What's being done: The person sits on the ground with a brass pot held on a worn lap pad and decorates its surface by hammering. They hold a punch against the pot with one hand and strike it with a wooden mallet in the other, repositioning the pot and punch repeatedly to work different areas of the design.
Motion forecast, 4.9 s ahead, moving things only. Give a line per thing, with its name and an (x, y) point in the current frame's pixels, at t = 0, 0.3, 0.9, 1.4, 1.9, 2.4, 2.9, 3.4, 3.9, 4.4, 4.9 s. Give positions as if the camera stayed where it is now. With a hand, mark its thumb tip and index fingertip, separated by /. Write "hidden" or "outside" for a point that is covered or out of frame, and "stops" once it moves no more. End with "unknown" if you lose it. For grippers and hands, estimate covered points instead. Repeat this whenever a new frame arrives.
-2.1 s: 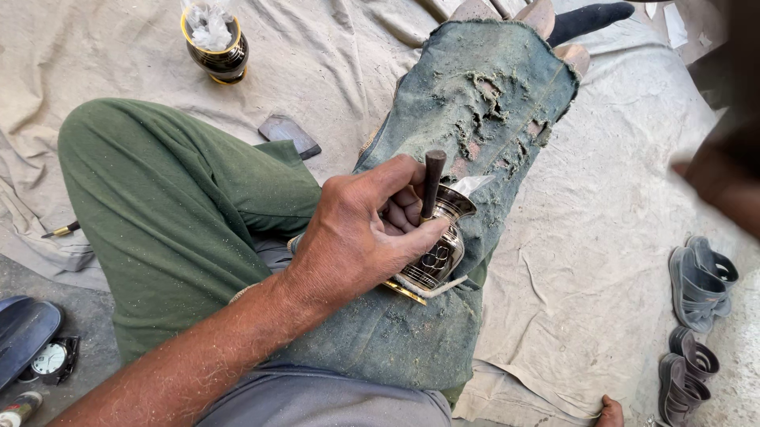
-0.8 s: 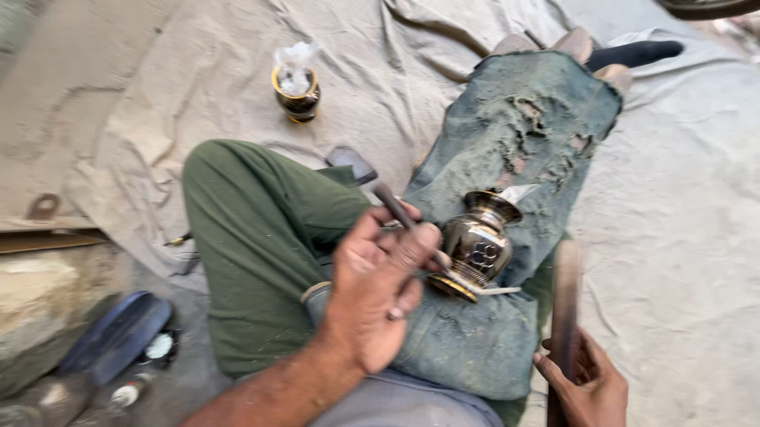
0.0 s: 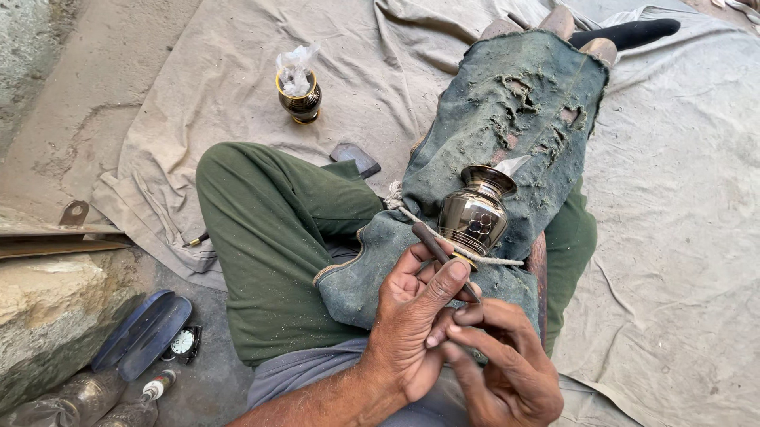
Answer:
engraved black and brass pot: (474, 216) (474, 216) (474, 216) (474, 216) (474, 216) (477, 214) (496, 206) stops
dark metal punch: (443, 257) (442, 260) (433, 256) (416, 243) (306, 226) (452, 202) (498, 171) (531, 183) (537, 199) (516, 185) (496, 189)
wooden mallet stick: (538, 285) (538, 285) (538, 285) (538, 285) (533, 299) (529, 308) (527, 314) (660, 286) (689, 218) (690, 137) (605, 183)
left hand: (457, 268)/(451, 250) (452, 266)/(450, 251) (451, 267)/(448, 254) (423, 260)/(418, 246) (334, 249)/(321, 223) (447, 234)/(447, 192) (497, 207)/(500, 164) (517, 217)/(553, 169) (517, 226)/(553, 192) (507, 220)/(520, 174) (495, 226)/(489, 179)
right hand: (439, 352)/(457, 326) (445, 345)/(459, 326) (447, 341)/(459, 325) (482, 337)/(487, 326) (491, 259)/(524, 222) (493, 260)/(510, 227) (495, 373)/(532, 311) (582, 340)/(623, 297) (626, 293)/(653, 267) (638, 265)/(659, 224) (644, 232)/(628, 165)

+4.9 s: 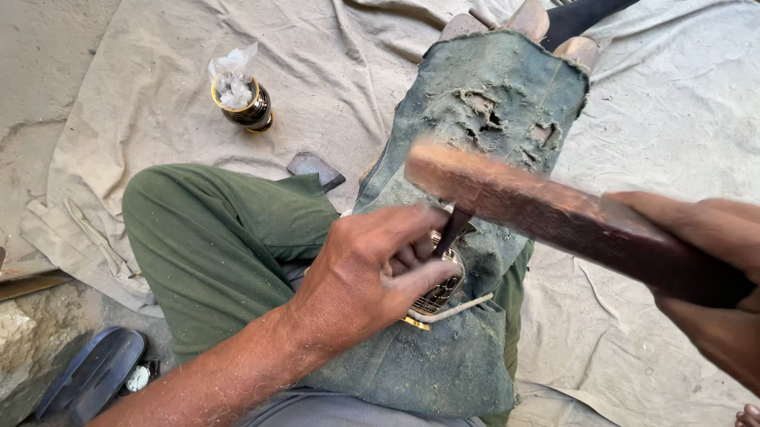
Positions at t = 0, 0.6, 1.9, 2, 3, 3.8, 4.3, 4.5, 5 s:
engraved black and brass pot: (439, 282) (439, 282) (439, 282) (439, 282) (439, 282) (439, 282) (439, 282) (439, 282) (468, 302)
dark metal punch: (451, 231) (419, 253) (482, 237) (488, 232) (520, 269) (515, 300) (386, 209) (368, 266) (396, 412)
wooden mallet stick: (576, 223) (640, 122) (647, 247) (643, 271) (579, 332) (580, 389) (493, 341) (502, 301) (502, 301)
knotted white rope: (430, 318) (430, 318) (430, 318) (430, 318) (430, 318) (430, 318) (430, 318) (424, 313) (408, 363)
left hand: (450, 275)/(443, 219) (437, 278)/(418, 248) (479, 258)/(480, 231) (480, 259)/(487, 225) (488, 269)/(504, 269) (500, 291)/(490, 286) (391, 245)/(391, 223) (379, 289)/(377, 257) (387, 396)/(405, 380)
right hand: (622, 267)/(606, 192) (642, 254)/(645, 202) (626, 322)/(645, 250) (620, 325)/(635, 257) (533, 378)/(550, 339) (494, 401)/(528, 373) (495, 385)/(508, 361) (518, 333)/(531, 308) (475, 290)/(506, 288)

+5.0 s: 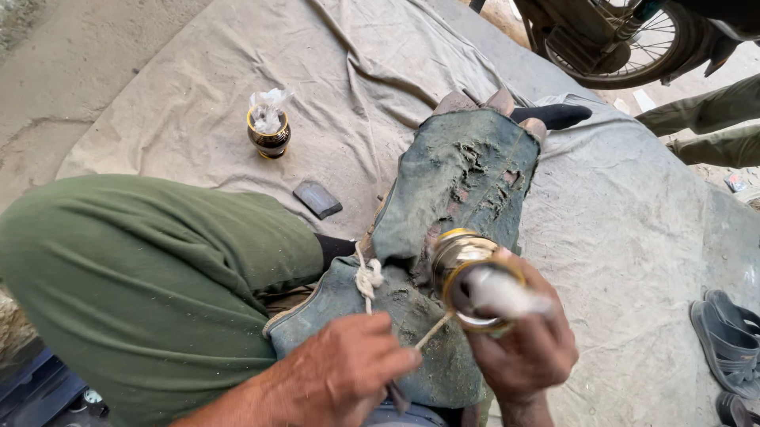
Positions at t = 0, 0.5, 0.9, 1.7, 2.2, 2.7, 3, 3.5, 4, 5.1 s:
engraved black and brass pot: (471, 275) (444, 273) (430, 263) (430, 261) (430, 261) (430, 261) (444, 229) (444, 257) (426, 249) (446, 280)
dark metal punch: (395, 394) (414, 311) (401, 323) (340, 276) (320, 274) (400, 318) hidden hidden hidden (420, 205)
worn green cloth pad: (427, 237) (427, 237) (427, 237) (436, 241) (433, 245) (441, 240) (445, 236) (437, 233) (436, 219) (455, 204)
knotted white rope: (410, 346) (435, 303) (423, 293) (409, 289) (409, 289) (438, 285) (461, 288) (448, 284) (430, 278) (486, 270)
left hand: (386, 383)/(406, 362) (407, 324)/(419, 296) (389, 315)/(412, 294) (366, 314)/(363, 272) (345, 289)/(344, 270) (405, 305)/(429, 283) (438, 286)/(445, 275) (399, 306)/(432, 272) (382, 286)/(408, 262) (435, 221)/(437, 208)
right hand: (464, 290)/(488, 288) (474, 325)/(481, 302) (458, 316)/(454, 287) (411, 402)/(464, 337) (428, 416)/(454, 329) (446, 372)/(461, 334) (469, 349)/(473, 326) (466, 360)/(469, 333) (450, 350)/(450, 326) unknown

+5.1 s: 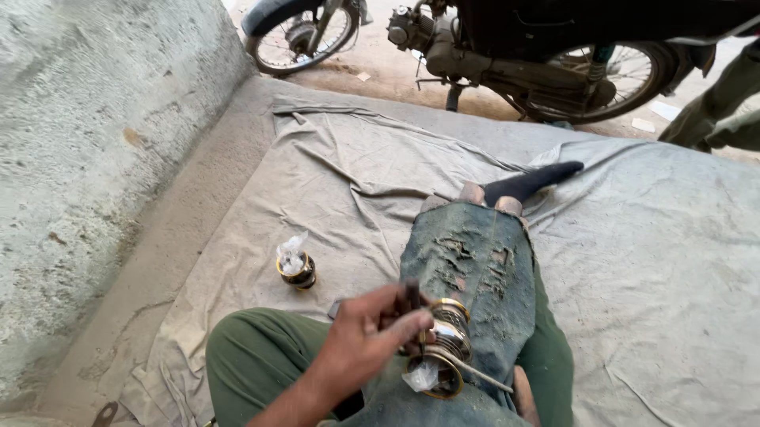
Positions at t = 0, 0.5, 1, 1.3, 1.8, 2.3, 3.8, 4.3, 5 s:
dark metal punch: (412, 311) (508, 331) (525, 355) (520, 352) (511, 344) (520, 351) (514, 340) (512, 331) (506, 324)
wooden mallet stick: (524, 397) outside (627, 402) (628, 390) (616, 391) (635, 371) (593, 321) (569, 320) (585, 290)
left hand: (427, 323)/(430, 308) (492, 361)/(508, 321) (502, 348)/(534, 350) (505, 357)/(543, 345) (493, 358)/(532, 336) (487, 350)/(525, 341) (491, 349)/(526, 330) (490, 352)/(520, 322) (489, 350)/(512, 314)

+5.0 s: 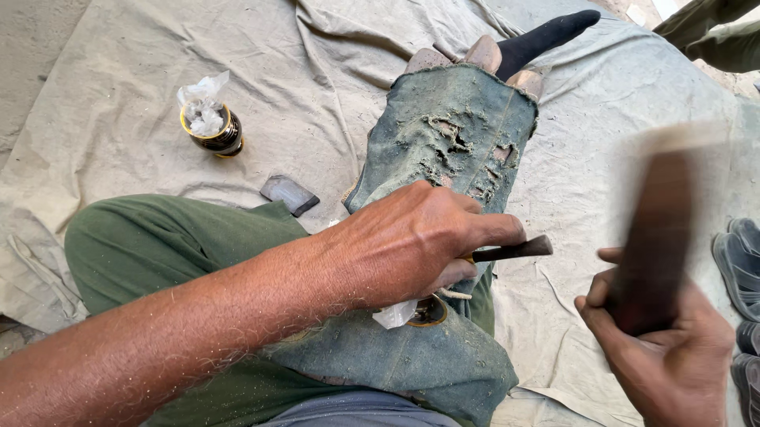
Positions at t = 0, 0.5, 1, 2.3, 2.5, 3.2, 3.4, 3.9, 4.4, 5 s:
dark metal punch: (508, 250) (504, 242) (500, 237) (481, 222) (471, 219) (456, 220) (460, 216) (447, 213) (442, 215) (422, 209)
wooden mallet stick: (655, 237) (616, 244) (656, 208) (725, 124) (724, 111) (627, 203) outside outside (617, 196) outside
left hand: (479, 275)/(520, 239) (473, 275)/(515, 225) (473, 270)/(510, 221) (457, 261)/(484, 202) (456, 258)/(477, 203) (450, 259)/(455, 201) (450, 260)/(459, 197) (442, 254)/(447, 195) (440, 257)/(440, 199) (429, 252)/(421, 201)
right hand: (588, 308)/(603, 273) (595, 302)/(608, 265) (621, 293)/(625, 259) (648, 279)/(658, 238) (651, 265)/(656, 226) (671, 256)/(677, 213) (678, 256)/(682, 221) (687, 252)/(693, 225) outside/(750, 212) (699, 192)/(709, 213)

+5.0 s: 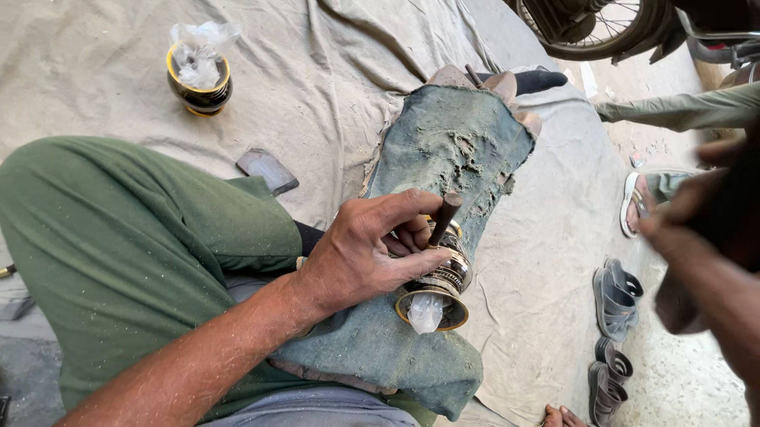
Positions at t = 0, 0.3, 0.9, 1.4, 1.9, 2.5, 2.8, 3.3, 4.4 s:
engraved black and brass pot: (438, 275) (438, 275) (451, 263) (422, 321) stops
dark metal punch: (442, 219) (409, 228) (484, 355) (493, 277) (502, 311) (502, 306) (505, 300) (504, 299) (508, 283)
wooden mallet stick: (718, 243) (562, 208) (446, 254) (577, 318) (525, 363) (528, 372) (524, 337) (538, 325) (612, 317)
left hand: (441, 260)/(442, 211) (416, 270)/(417, 215) (439, 343)/(460, 331) (470, 302)/(506, 274) (489, 295)/(515, 305) (476, 298)/(520, 306) (474, 301)/(511, 290) (473, 306)/(516, 293) (470, 302)/(526, 271)
right hand: (630, 239)/(631, 257) (562, 289)/(573, 248) (441, 313)/(432, 266) (501, 362)/(528, 335) (451, 370)/(469, 365) (469, 364)/(480, 362) (478, 362)/(494, 357) (488, 359)/(503, 350) (543, 330)/(552, 319)

